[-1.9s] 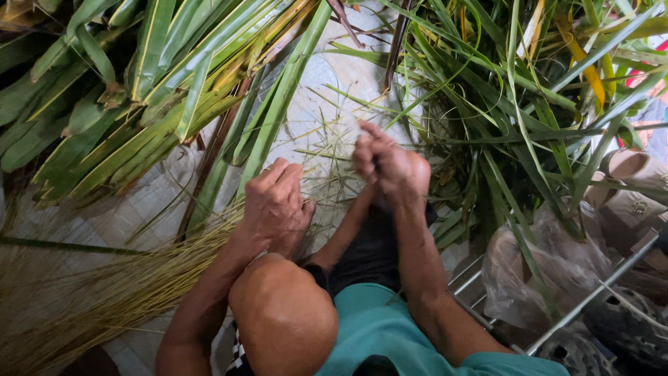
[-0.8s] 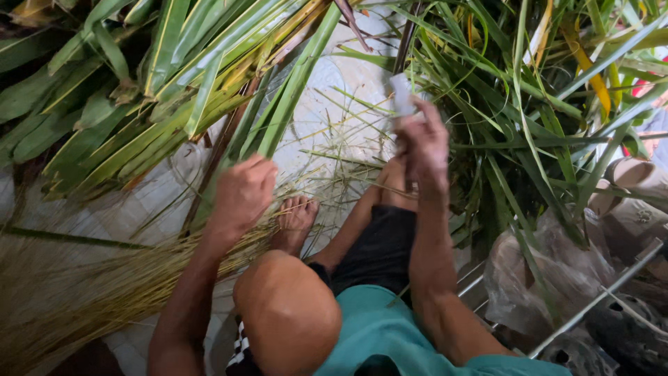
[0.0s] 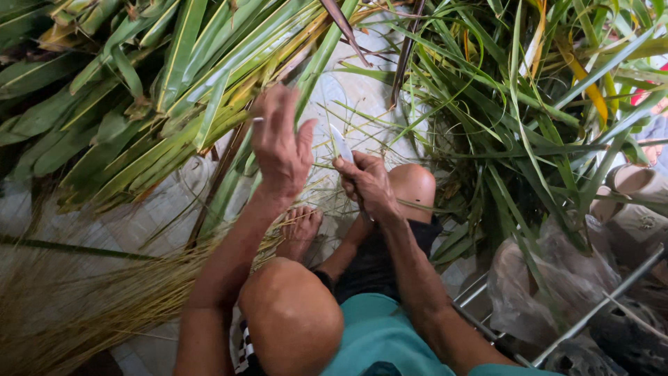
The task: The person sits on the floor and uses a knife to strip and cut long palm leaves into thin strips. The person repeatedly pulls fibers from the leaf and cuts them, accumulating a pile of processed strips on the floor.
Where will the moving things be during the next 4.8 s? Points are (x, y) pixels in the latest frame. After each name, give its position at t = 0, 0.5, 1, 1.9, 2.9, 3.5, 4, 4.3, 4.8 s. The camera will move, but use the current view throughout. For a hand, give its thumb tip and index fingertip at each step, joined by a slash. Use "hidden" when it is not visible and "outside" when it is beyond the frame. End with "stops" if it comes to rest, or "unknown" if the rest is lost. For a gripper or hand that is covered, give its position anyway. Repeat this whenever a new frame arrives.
small knife: (347, 157) (367, 140) (334, 153) (329, 159) (324, 173) (375, 130) (338, 158) (363, 136) (332, 161)
thin palm midrib: (327, 151) (330, 139) (330, 149) (327, 154) (318, 168) (328, 164) (334, 155) (338, 151) (324, 159)
left hand: (315, 117)/(298, 88) (321, 132)/(326, 132) (327, 145)/(327, 154) (321, 158)/(323, 162) (312, 176)/(313, 174) (291, 195)/(293, 197) (327, 160)/(327, 159) (315, 172)/(316, 169) (312, 165)/(313, 165)
right hand: (335, 160)/(340, 168) (364, 151)/(354, 145) (342, 160)/(336, 130) (339, 166)/(333, 142) (335, 178)/(326, 160) (380, 138)/(378, 116) (349, 170)/(342, 147) (369, 145)/(367, 121) (340, 169)/(333, 145)

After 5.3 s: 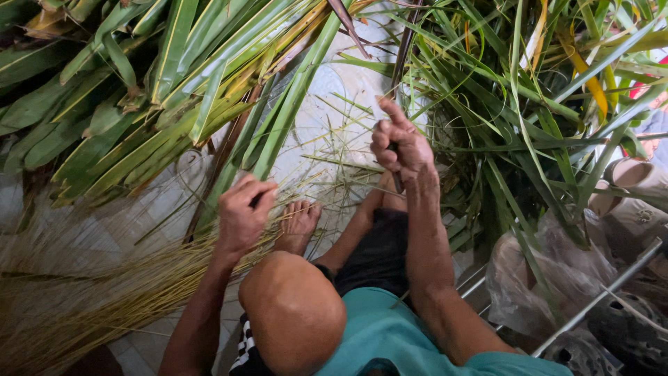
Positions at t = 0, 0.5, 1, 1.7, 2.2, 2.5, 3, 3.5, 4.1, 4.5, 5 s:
small knife: (384, 125) (365, 124) (374, 123) (322, 163) (320, 166) (365, 143) (340, 140) (321, 156) (404, 98) (496, 82) (436, 84)
thin palm midrib: (318, 159) (327, 148) (324, 148) (315, 157) (313, 159) (326, 156) (325, 151) (311, 151) (300, 172) (220, 205) (12, 270)
left hand: (273, 190)/(276, 189) (296, 172)/(297, 172) (287, 171)/(289, 174) (310, 165)/(312, 174) (307, 161)/(309, 167) (296, 184)/(296, 184) (307, 165)/(311, 164) (307, 158)/(307, 156) (230, 219)/(232, 214) (156, 231)/(158, 230) (77, 265)/(75, 271)
right hand: (384, 123)/(383, 100) (372, 134)/(371, 109) (377, 134)/(375, 103) (329, 170)/(320, 148) (329, 172)/(319, 151) (361, 144)/(358, 117) (348, 148)/(342, 126) (327, 163)/(320, 143) (408, 110)/(413, 88) (488, 96)/(504, 77) (425, 99)/(433, 105)

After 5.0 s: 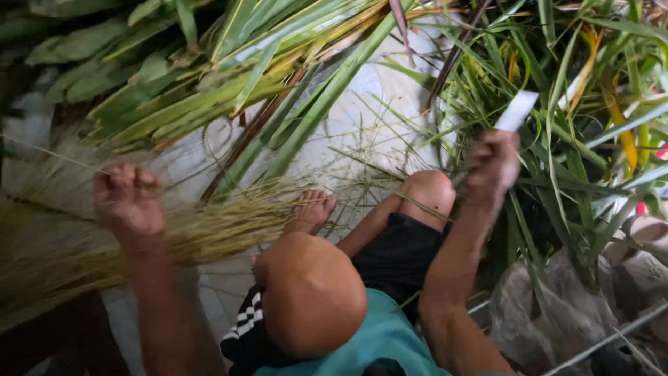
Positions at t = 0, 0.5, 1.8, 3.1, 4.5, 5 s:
small knife: (509, 123) (402, 158) (420, 152) (385, 157) (475, 168) (436, 152)
thin palm midrib: (68, 160) (63, 179) hidden hidden hidden hidden
broad green palm leaf: (329, 94) (329, 94) (465, 95) (624, 102) stops
long green palm leaf with midrib: (300, 110) (300, 110) (300, 110) (365, 94) (464, 138) (449, 130)
left hand: (125, 176)/(119, 181) (155, 180)/(155, 183) (380, 154)/(376, 153) (329, 142)/(325, 139) (316, 193)/(323, 185) (339, 191)/(329, 207)
right hand: (493, 134)/(499, 142) (396, 156)/(398, 152) (411, 148)/(404, 147) (372, 153)/(373, 156) (527, 128)/(504, 136) (422, 141)/(426, 145)

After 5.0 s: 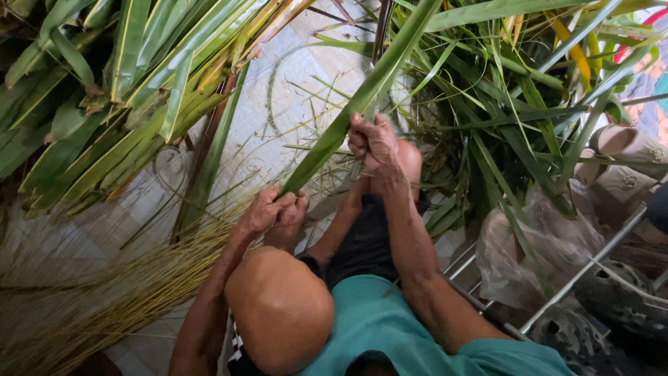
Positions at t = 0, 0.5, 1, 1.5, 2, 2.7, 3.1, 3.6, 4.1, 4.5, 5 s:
small knife: (371, 117) (369, 106) (338, 157) (320, 162) (313, 165) (335, 178) (402, 96) (471, 76) (351, 136) (345, 129) (525, 99)
long green palm leaf with midrib: (367, 94) (350, 88) (316, 86) (329, 92) (354, 78) (369, 87) (346, 116) (248, 156) (357, 63) (362, 81) (308, 92)
straight green leaf strip: hidden hidden hidden hidden hidden hidden hidden (364, 125) (417, 74) stops
left hand: (295, 194)/(292, 213) (292, 189)/(306, 198) (297, 151)/(301, 167) (279, 138)/(288, 154) (290, 149)/(288, 149) (289, 171)/(285, 174) (205, 206)/(205, 205) (192, 209)/(196, 202) (301, 128)/(303, 128) (308, 132)/(311, 135) (286, 128)/(289, 134)
right hand: (352, 113)/(358, 115) (358, 98)/(356, 113) (337, 154)/(332, 155) (323, 166)/(316, 162) (314, 168)/(311, 162) (318, 139)/(312, 147) (402, 83)/(398, 92) (480, 73)/(460, 80) (331, 132)/(332, 142) (323, 128)/(328, 137) (553, 84)/(533, 69)

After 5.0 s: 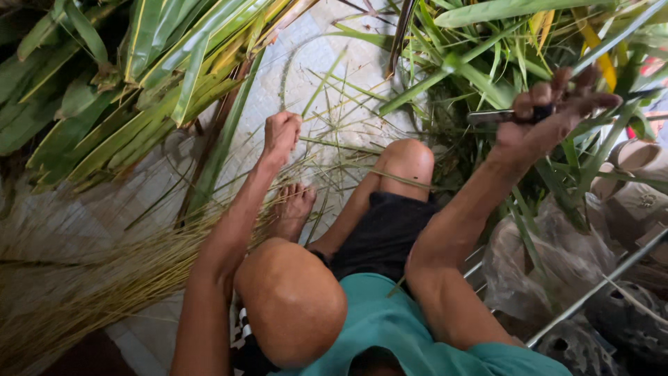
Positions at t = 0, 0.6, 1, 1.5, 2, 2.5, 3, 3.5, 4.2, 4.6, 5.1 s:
small knife: (553, 108) (332, 139) (340, 149) (339, 158) (347, 127) (328, 154) (389, 107) (336, 146) (390, 105) (316, 159) (367, 129)
long green palm leaf with midrib: (324, 84) (355, 97) (366, 104) (373, 103) (366, 98) (364, 106) (361, 121) (377, 92) (355, 124) (357, 107) (346, 129)
left hand: (299, 120)/(302, 126) (323, 135)/(324, 140) (328, 144)/(329, 146) (325, 160)/(325, 165) (319, 159)/(319, 163) (325, 147)/(326, 155) (298, 182)/(301, 184) (326, 147)/(328, 154) (288, 183)/(287, 183) (300, 161)/(299, 159) (282, 180)/(282, 185)
right hand: (584, 94)/(565, 77) (337, 143)/(331, 123) (345, 151)/(341, 135) (347, 160)/(342, 139) (359, 135)/(356, 112) (333, 156)/(332, 136) (392, 115)/(393, 97) (345, 149)/(341, 130) (388, 120)/(388, 96) (326, 164)/(318, 142) (364, 135)/(363, 110)

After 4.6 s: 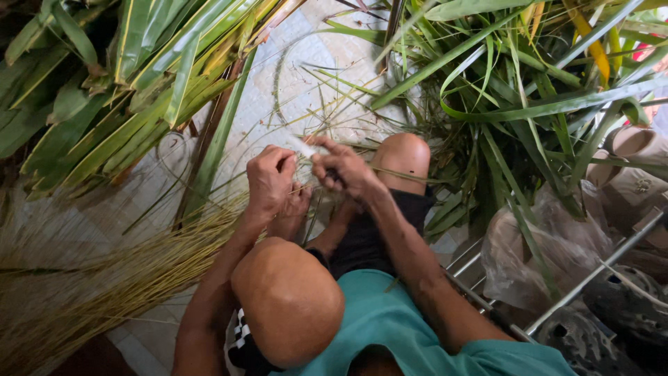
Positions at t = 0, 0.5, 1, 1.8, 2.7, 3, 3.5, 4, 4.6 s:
small knife: (310, 154) (361, 122) (327, 129) (333, 128) (313, 154) (350, 122) (317, 154) (326, 148) (313, 169)
long green palm leaf with midrib: (350, 99) (339, 122) (350, 88) (342, 119) (350, 113) (335, 131) (350, 103) stops
left hand: (294, 156)/(294, 154) (277, 176)/(277, 181) (306, 154)/(304, 152) (297, 159)/(294, 153) (304, 160)/(306, 157) (288, 178)/(290, 180) (311, 156)/(310, 156) (300, 171)/(302, 178) (301, 170)/(307, 176)
right hand: (320, 158)/(312, 137) (358, 129)/(357, 103) (334, 134)/(332, 118) (338, 142)/(338, 135) (325, 158)/(319, 140) (355, 129)/(353, 112) (326, 160)/(317, 141) (329, 157)/(319, 140) (319, 172)/(312, 156)

